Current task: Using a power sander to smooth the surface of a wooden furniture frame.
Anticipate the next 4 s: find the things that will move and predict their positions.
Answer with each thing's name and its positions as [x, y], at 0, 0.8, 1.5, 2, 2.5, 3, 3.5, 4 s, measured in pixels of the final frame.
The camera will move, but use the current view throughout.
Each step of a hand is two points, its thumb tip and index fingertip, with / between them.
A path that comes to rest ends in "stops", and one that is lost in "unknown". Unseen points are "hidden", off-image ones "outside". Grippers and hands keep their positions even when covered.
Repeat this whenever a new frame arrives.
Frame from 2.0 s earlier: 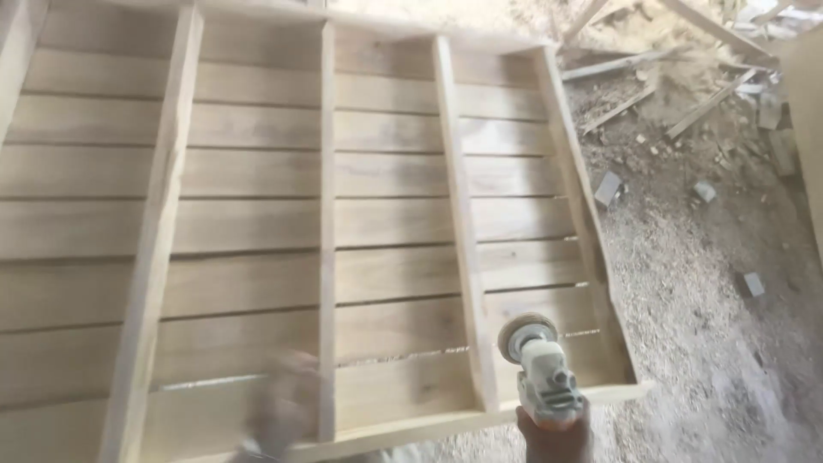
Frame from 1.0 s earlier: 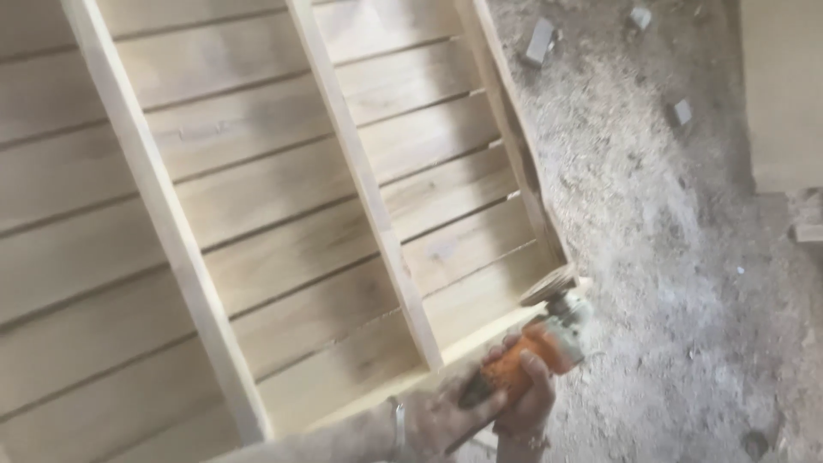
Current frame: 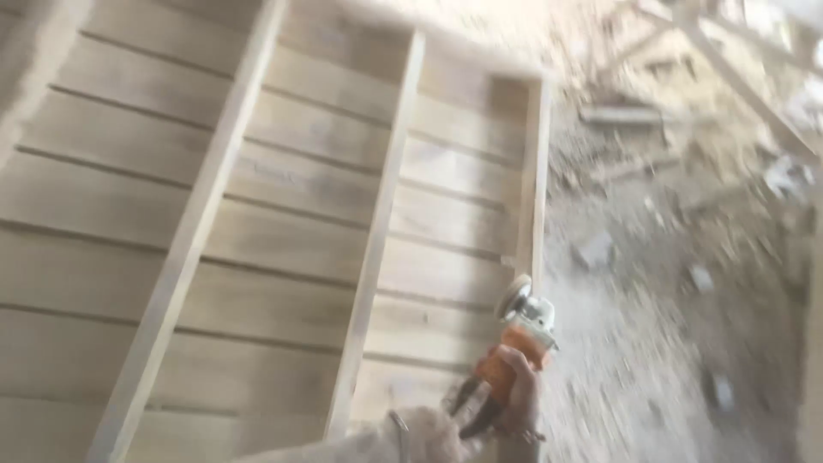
orange corded angle grinder sander: [509, 358] [540, 117] [536, 99] [501, 137] [512, 133] [461, 114] [467, 99] [483, 107]
right hand: [509, 360]/[514, 345] [526, 110]/[532, 101] [521, 87]/[531, 79] [490, 125]/[499, 131] [498, 124]/[514, 127] [449, 110]/[468, 101] [449, 99]/[473, 90] [469, 110]/[486, 101]

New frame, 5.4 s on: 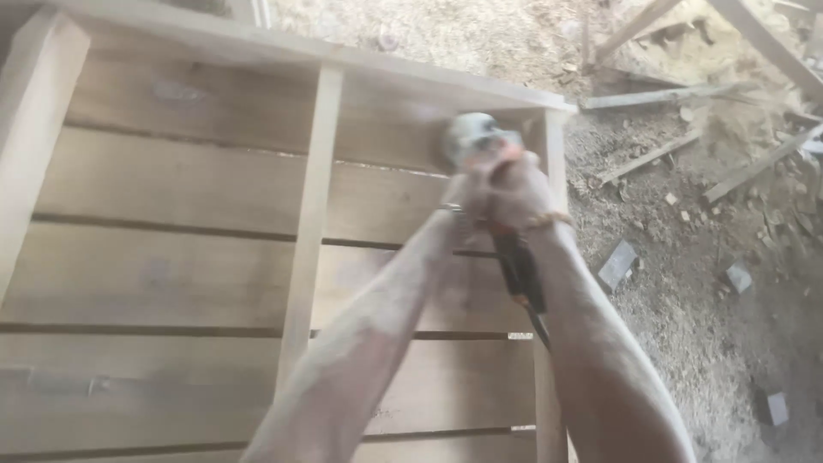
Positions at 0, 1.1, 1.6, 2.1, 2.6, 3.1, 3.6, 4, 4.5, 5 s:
orange corded angle grinder sander: [496, 189] [462, 190] [515, 215] [426, 204] [402, 194] [397, 217] [499, 247] [460, 245] [461, 247] [514, 291]
left hand: [514, 156]/[493, 183] [475, 141]/[477, 157] [535, 163]/[503, 191] [428, 148]/[420, 185] [391, 141]/[401, 177] [383, 177]/[393, 213] [475, 211]/[448, 235] [460, 205]/[460, 219] [458, 201]/[459, 223] [534, 238]/[493, 256]
right hand: [472, 193]/[480, 187] [452, 187]/[481, 178] [507, 196]/[508, 193] [404, 188]/[455, 184] [368, 183]/[383, 178] [360, 217]/[369, 203] [470, 234]/[470, 224] [440, 227]/[458, 221] [441, 240]/[475, 233] [500, 260]/[497, 245]

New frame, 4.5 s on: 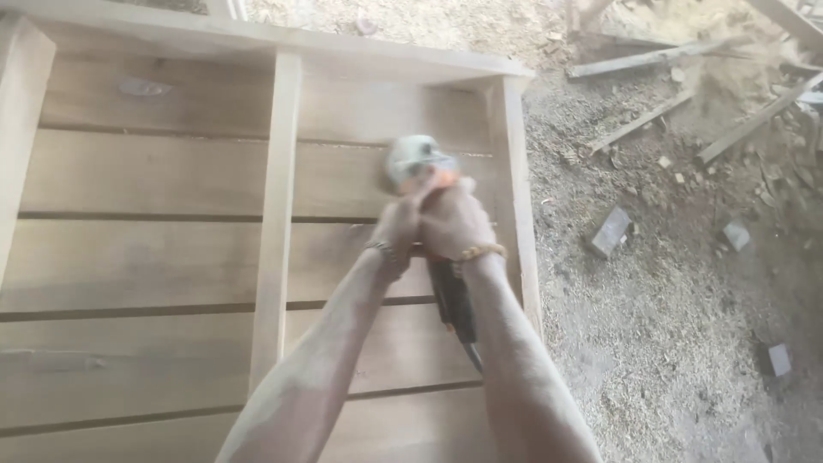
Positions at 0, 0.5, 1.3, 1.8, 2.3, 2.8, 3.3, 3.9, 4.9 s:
orange corded angle grinder sander: [433, 212] [488, 253] [424, 221] [423, 215] [411, 204] [375, 236] [437, 269] [389, 251] [483, 234]
left hand: [424, 166]/[433, 189] [504, 199]/[471, 221] [427, 182]/[425, 212] [429, 178]/[417, 212] [409, 161]/[401, 194] [360, 187]/[376, 212] [432, 227]/[433, 244] [398, 213]/[412, 231] [489, 193]/[462, 224]
right hand: [413, 206]/[448, 198] [472, 223]/[469, 209] [420, 216]/[450, 209] [408, 210]/[441, 202] [390, 204]/[405, 192] [336, 230]/[343, 217] [405, 264]/[416, 245] [392, 242]/[402, 223] [458, 236]/[478, 239]

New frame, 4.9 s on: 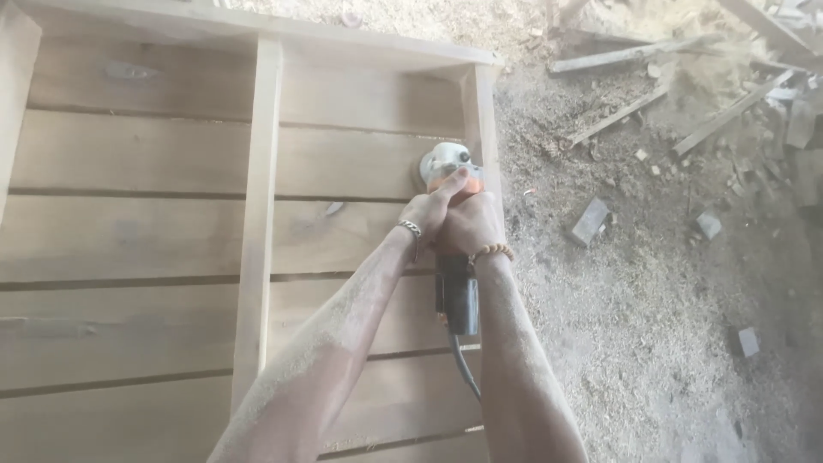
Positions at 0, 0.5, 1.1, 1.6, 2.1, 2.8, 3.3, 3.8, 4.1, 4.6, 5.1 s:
orange corded angle grinder sander: [454, 216] [460, 231] [452, 228] [362, 187] [351, 179] [346, 289] [424, 271] [441, 277] [441, 282] [379, 271] [366, 265]
left hand: [458, 175]/[436, 208] [469, 190]/[440, 219] [443, 204]/[441, 201] [354, 149]/[367, 176] [348, 143]/[357, 177] [329, 250]/[349, 265] [414, 236]/[412, 251] [431, 236]/[435, 255] [444, 244]/[439, 262] [381, 241]/[394, 252] [354, 232]/[375, 252]
right hand: [429, 217]/[450, 221] [435, 222]/[449, 215] [421, 217]/[431, 204] [342, 190]/[360, 179] [331, 178]/[342, 163] [299, 288]/[359, 270] [384, 271]/[418, 255] [418, 272]/[459, 259] [427, 273]/[467, 264] [362, 272]/[414, 254] [341, 272]/[389, 252]

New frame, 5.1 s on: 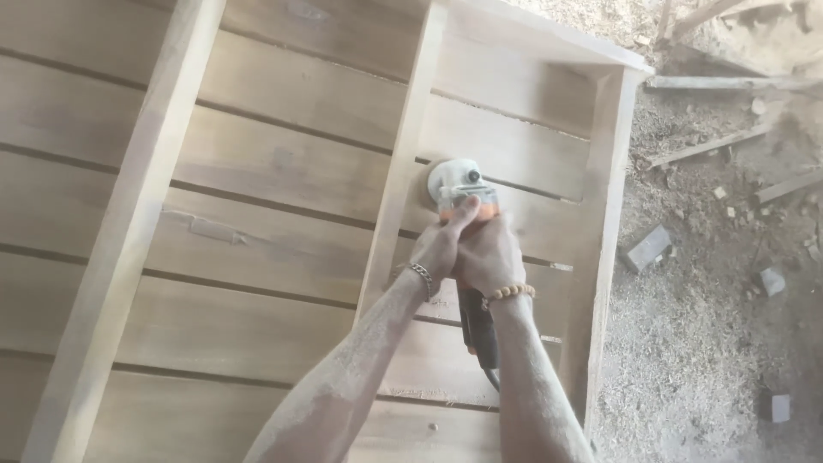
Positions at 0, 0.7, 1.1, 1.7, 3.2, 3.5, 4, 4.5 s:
orange corded angle grinder sander: [468, 238] [437, 286] [513, 300] [542, 299] [546, 261] [536, 257] [471, 251] [547, 289]
left hand: [472, 205]/[471, 228] [438, 255]/[452, 261] [514, 268]/[503, 276] [554, 274]/[524, 285] [548, 230]/[529, 240] [555, 221]/[521, 243] [477, 221]/[478, 232] [560, 258]/[533, 276]
right hand: [449, 239]/[493, 231] [419, 288]/[464, 275] [482, 291]/[522, 291] [518, 295]/[552, 295] [522, 255]/[533, 249] [520, 245]/[550, 244] [460, 246]/[481, 248] [529, 285]/[553, 285]

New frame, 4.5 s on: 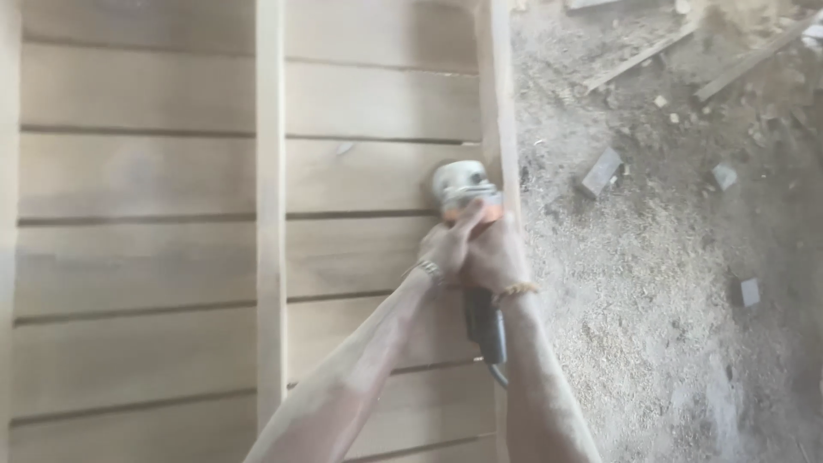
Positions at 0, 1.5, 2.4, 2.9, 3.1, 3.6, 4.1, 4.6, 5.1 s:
orange corded angle grinder sander: [472, 239] [419, 222] [541, 329] outside outside outside outside [480, 364] [463, 361]
left hand: [469, 206]/[462, 230] [431, 203]/[425, 231] [406, 377]/[420, 359] outside outside outside outside [390, 396]/[382, 377] [358, 305]/[354, 305]
right hand: [454, 240]/[479, 234] [400, 211]/[411, 200] [526, 353]/[547, 318] unknown

